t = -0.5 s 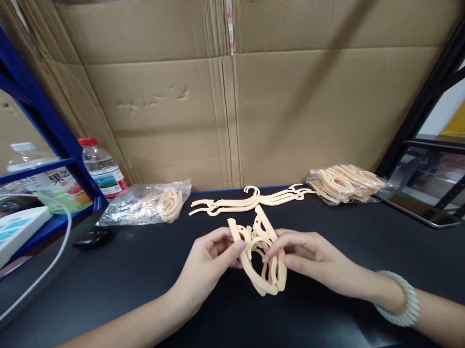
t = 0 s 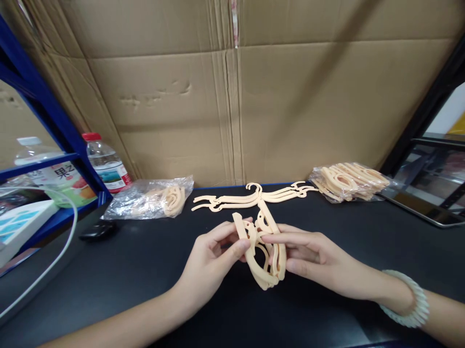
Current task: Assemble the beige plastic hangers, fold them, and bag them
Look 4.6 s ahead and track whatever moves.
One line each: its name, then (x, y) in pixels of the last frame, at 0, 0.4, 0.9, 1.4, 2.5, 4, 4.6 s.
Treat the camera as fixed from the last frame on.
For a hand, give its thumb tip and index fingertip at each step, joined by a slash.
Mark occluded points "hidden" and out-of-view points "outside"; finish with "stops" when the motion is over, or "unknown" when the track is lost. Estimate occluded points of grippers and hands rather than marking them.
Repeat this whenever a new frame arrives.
beige folding plastic hanger: (262, 257) hidden hidden hidden (258, 249) (256, 245) (256, 245)
beige folding plastic hanger: (262, 247) (265, 258) (268, 262) (263, 260) (282, 243) stops
beige folding plastic hanger: (256, 202) (256, 202) (256, 202) (256, 202) (256, 202) (266, 196) (272, 190)
left hand: (251, 240)/(256, 226) (254, 242)/(259, 233) (258, 245)/(257, 249) (256, 242)/(254, 237) (260, 302)/(275, 258) (236, 239)/(242, 222) (226, 225)/(220, 204)
right hand: (285, 264)/(263, 240) (289, 284)/(260, 254) (290, 295)/(259, 249) (287, 292)/(256, 247) (290, 259)/(273, 232) (302, 201)/(303, 204) (308, 200)/(301, 196)

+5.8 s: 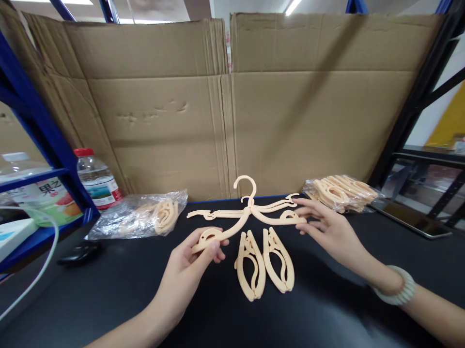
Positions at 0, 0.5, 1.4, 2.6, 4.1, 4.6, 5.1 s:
beige folding plastic hanger: (249, 211) (255, 219) (256, 266) (258, 271) (225, 269) stops
beige folding plastic hanger: (243, 213) (243, 213) (243, 213) (243, 213) (243, 213) (259, 215) (266, 205)
left hand: (221, 239)/(223, 234) (219, 236)/(217, 237) (243, 260)/(240, 251) (244, 258)/(242, 249) (222, 245)/(219, 238) (220, 242)/(220, 240) (214, 241)/(214, 232)
right hand: (298, 222)/(291, 203) (306, 213)/(296, 203) (287, 288)/(261, 260) (291, 320)/(269, 281) (294, 213)/(288, 205) (291, 219)/(286, 217) (303, 211)/(304, 213)

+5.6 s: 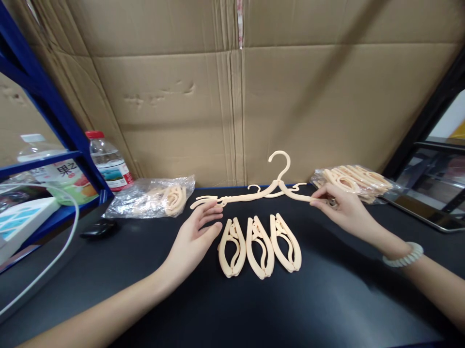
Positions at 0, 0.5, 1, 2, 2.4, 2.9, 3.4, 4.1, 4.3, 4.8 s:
beige folding plastic hanger: (278, 184) (278, 181) (261, 198) (261, 198) (260, 197) (259, 199) (270, 233) (258, 243) (257, 241) (259, 244)
left hand: (223, 222)/(218, 205) (222, 221)/(212, 206) (232, 231)/(235, 213) (231, 224)/(229, 217) (230, 223)/(229, 217) (229, 223)/(227, 215) (235, 226)/(229, 230) (247, 234)/(245, 233) (247, 236)/(243, 232) (252, 250)/(245, 247)
right hand: (312, 200)/(314, 202) (313, 200)/(315, 201) (301, 215)/(300, 216) (313, 211)/(304, 206) (316, 212)/(300, 205) (304, 209)/(301, 200) (308, 205)/(311, 199) (292, 267)/(275, 251) (294, 277)/(273, 244) (293, 287)/(270, 246)

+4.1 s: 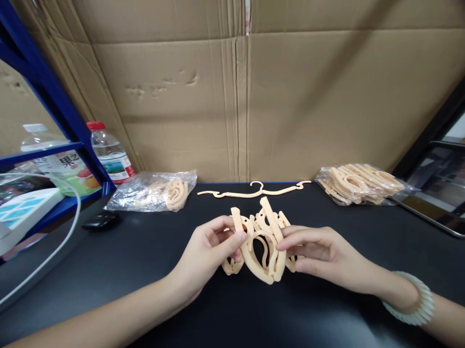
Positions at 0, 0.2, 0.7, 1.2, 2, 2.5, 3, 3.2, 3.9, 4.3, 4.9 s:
beige folding plastic hanger: (262, 244) (261, 241) (263, 245) (262, 242) (268, 260) (317, 225) (315, 238) (313, 231) stops
beige folding plastic hanger: (262, 191) (262, 191) (262, 191) (262, 191) (262, 191) (262, 191) (262, 191) (262, 191) (262, 191) (263, 188) (298, 161)
left hand: (249, 232)/(247, 230) (249, 235)/(245, 230) (255, 250)/(246, 246) (249, 234)/(247, 232) (261, 249)/(260, 233) (257, 282)/(271, 251) (273, 338)/(277, 266) (273, 341)/(275, 263) (256, 284)/(272, 244) (253, 289)/(270, 247) (235, 236)/(235, 211)
right hand: (295, 268)/(278, 251) (298, 279)/(276, 244) (295, 289)/(272, 246) (296, 286)/(273, 243) (296, 296)/(267, 261) (313, 219)/(311, 226) (309, 250)/(297, 215) (291, 297)/(269, 240) (293, 187)/(282, 184) (289, 189)/(288, 192) (316, 189)/(311, 184)

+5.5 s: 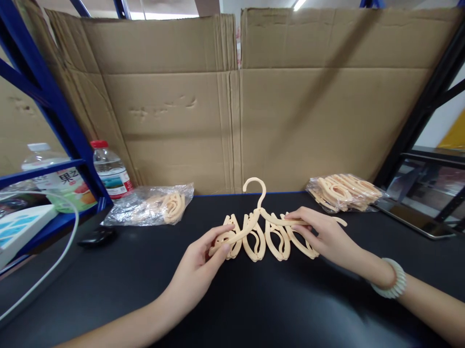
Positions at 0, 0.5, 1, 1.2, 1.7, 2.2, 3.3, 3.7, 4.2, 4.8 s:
beige folding plastic hanger: (259, 212) (260, 216) (259, 214) (258, 213) (258, 214) (268, 266) (259, 258) (259, 265) (253, 260) (205, 236)
left hand: (233, 243)/(236, 228) (225, 233)/(227, 225) (224, 232)/(226, 228) (225, 232)/(227, 228) (221, 229)/(218, 219) (240, 247)/(234, 234) (250, 258)/(251, 249) (250, 255)/(247, 246) (245, 248)/(242, 239) (205, 225)/(203, 224)
right hand: (295, 224)/(286, 223) (299, 218)/(302, 217) (306, 215)/(299, 209) (304, 218)/(296, 213) (301, 218)/(295, 207) (291, 230)/(300, 228) (291, 336)/(256, 264) (291, 331)/(258, 276) (295, 322)/(266, 270) (299, 227)/(283, 216)

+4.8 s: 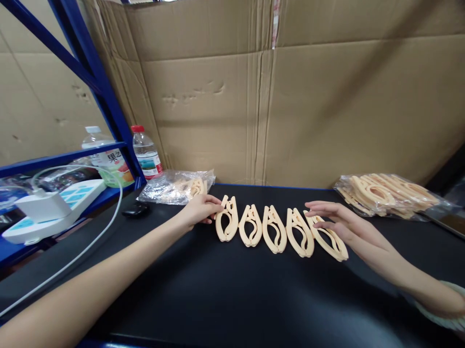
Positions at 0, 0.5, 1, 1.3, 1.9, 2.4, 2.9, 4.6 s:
beige folding plastic hanger: (274, 229) (274, 229) (274, 229) (276, 226) (277, 225) (279, 217) (281, 195) (287, 194)
beige folding plastic hanger: (299, 233) (299, 233) (299, 233) (299, 232) (300, 229) (299, 221) (298, 199) (308, 196)
beige folding plastic hanger: (250, 226) (250, 226) (250, 226) (255, 222) (256, 220) (258, 212) (264, 194) (267, 193)
beige folding plastic hanger: (328, 238) (328, 238) (328, 238) (327, 235) (326, 229) (325, 222) (318, 200) (329, 199)
beige folding plastic hanger: (227, 219) (229, 223) (227, 221) (228, 221) (230, 219) (233, 212) (244, 194) (244, 192)
left hand: (227, 209)/(225, 208) (238, 224)/(236, 206) (266, 274)/(263, 227) (266, 275)/(264, 229) (265, 275)/(265, 229) (269, 255)/(265, 219) (276, 222)/(270, 198) (204, 190)/(207, 185)
right hand: (330, 223)/(311, 210) (322, 238)/(307, 220) (302, 282)/(284, 236) unknown

